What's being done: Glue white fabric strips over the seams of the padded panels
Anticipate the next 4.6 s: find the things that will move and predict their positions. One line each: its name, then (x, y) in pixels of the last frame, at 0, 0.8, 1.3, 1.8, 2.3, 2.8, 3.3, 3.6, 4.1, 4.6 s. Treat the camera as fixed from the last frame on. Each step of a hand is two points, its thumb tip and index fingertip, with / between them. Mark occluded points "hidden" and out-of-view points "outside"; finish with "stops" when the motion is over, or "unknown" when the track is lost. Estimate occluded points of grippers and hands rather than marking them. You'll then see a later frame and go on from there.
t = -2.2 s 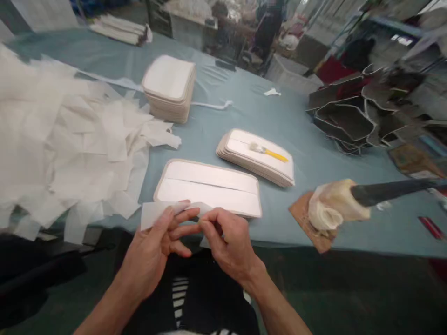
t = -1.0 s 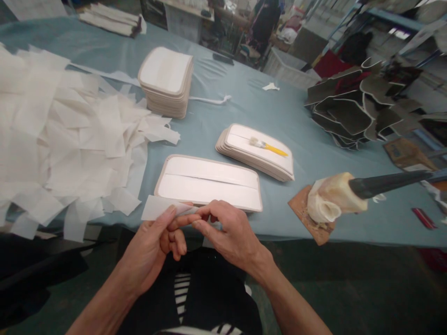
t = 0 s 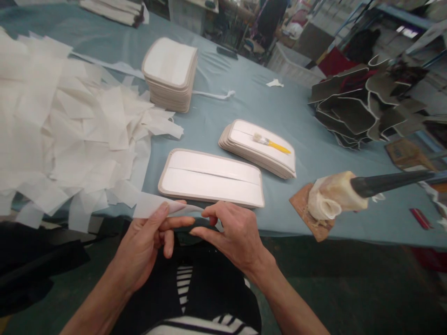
white fabric strip: (183, 209) (187, 208) (188, 205) (183, 216) (185, 219) (215, 227) (191, 222) (191, 220) (188, 220) (186, 216)
left hand: (177, 203)/(187, 207) (184, 204)/(194, 217) (174, 197)/(183, 211) (186, 213)/(184, 255) (196, 220)/(185, 259) (184, 153)/(185, 147) (224, 161)/(222, 162) (222, 161)/(221, 162) (220, 161)/(219, 164) (219, 160)/(216, 165)
right hand: (188, 229)/(203, 221) (192, 216)/(195, 224) (191, 256)/(192, 260) (179, 219)/(178, 211) (182, 219)/(181, 226) (217, 219)/(220, 227) (194, 216)/(197, 221) (194, 215)/(196, 221) (194, 216)/(195, 221) (191, 212)/(192, 218)

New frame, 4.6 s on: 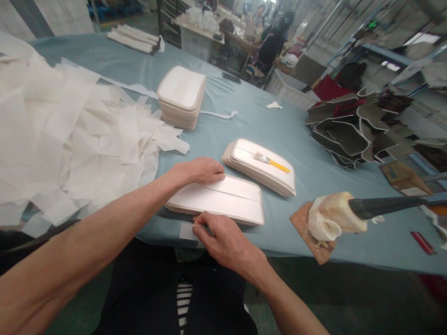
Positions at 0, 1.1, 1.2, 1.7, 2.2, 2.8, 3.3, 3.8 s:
white fabric strip: (190, 232) (208, 201) (207, 200) (205, 199) (210, 199) (211, 200) (214, 195) (210, 189)
left hand: (224, 176)/(220, 181) (160, 200)/(165, 195) (161, 201)/(166, 193) (162, 201)/(166, 194) (162, 199)/(166, 192) (174, 181)/(178, 181) stops
right hand: (196, 228)/(196, 235) (184, 178)/(196, 188) (183, 179)/(195, 189) (185, 182)/(194, 190) (184, 180)/(194, 189) (183, 177)/(192, 189) (202, 186)/(212, 193) (233, 187)/(239, 196)

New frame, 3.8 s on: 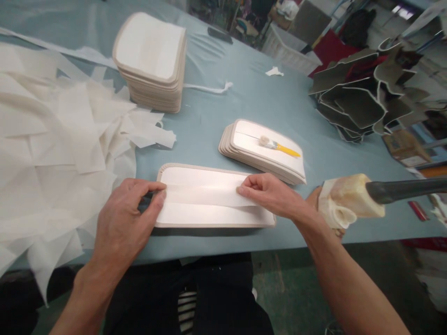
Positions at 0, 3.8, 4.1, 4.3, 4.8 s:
white fabric strip: (208, 195) (221, 192) stops
right hand: (238, 188)/(246, 198) (268, 193)/(273, 199) (270, 194)/(271, 194) (274, 194)/(269, 195) (255, 203)/(244, 196)

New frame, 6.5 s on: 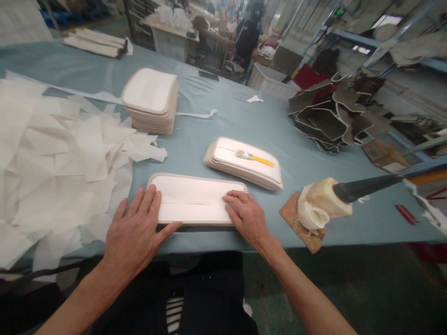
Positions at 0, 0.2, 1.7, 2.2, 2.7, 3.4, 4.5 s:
yellow-handled glue brush: (255, 157) (255, 157) (255, 157) (255, 157) (255, 157) (253, 158) (262, 146)
left hand: (176, 221)/(159, 192) (171, 219)/(152, 190) (174, 227)/(174, 191) unknown
right hand: (229, 205)/(222, 199) (228, 205)/(222, 199) (221, 233)/(221, 201) (234, 224)/(231, 202) (272, 161)/(271, 154) (259, 160)/(259, 160) (263, 137)/(261, 150)

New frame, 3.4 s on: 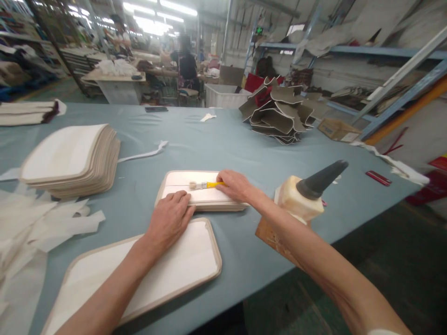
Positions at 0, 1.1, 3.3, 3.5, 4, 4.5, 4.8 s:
yellow-handled glue brush: (211, 185) (209, 175) (189, 176) (202, 175) (246, 174) (253, 176) (238, 167)
right hand: (219, 185)/(219, 184) (206, 166)/(211, 177) (186, 171)/(186, 180) (200, 170)/(200, 178) (247, 169)/(244, 176) (257, 172)/(255, 182) (237, 160)/(235, 171)

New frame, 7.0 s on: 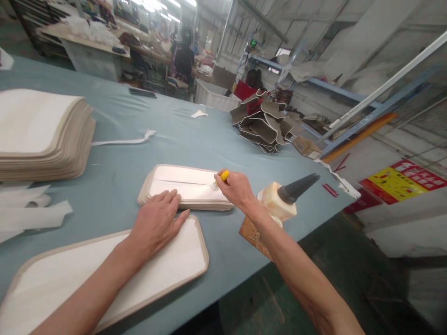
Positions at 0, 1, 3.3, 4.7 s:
yellow-handled glue brush: (221, 180) (185, 167) (298, 222) (287, 217)
right hand: (215, 176)/(216, 182) (182, 160)/(183, 169) (296, 220)/(291, 221) (236, 201)/(228, 188)

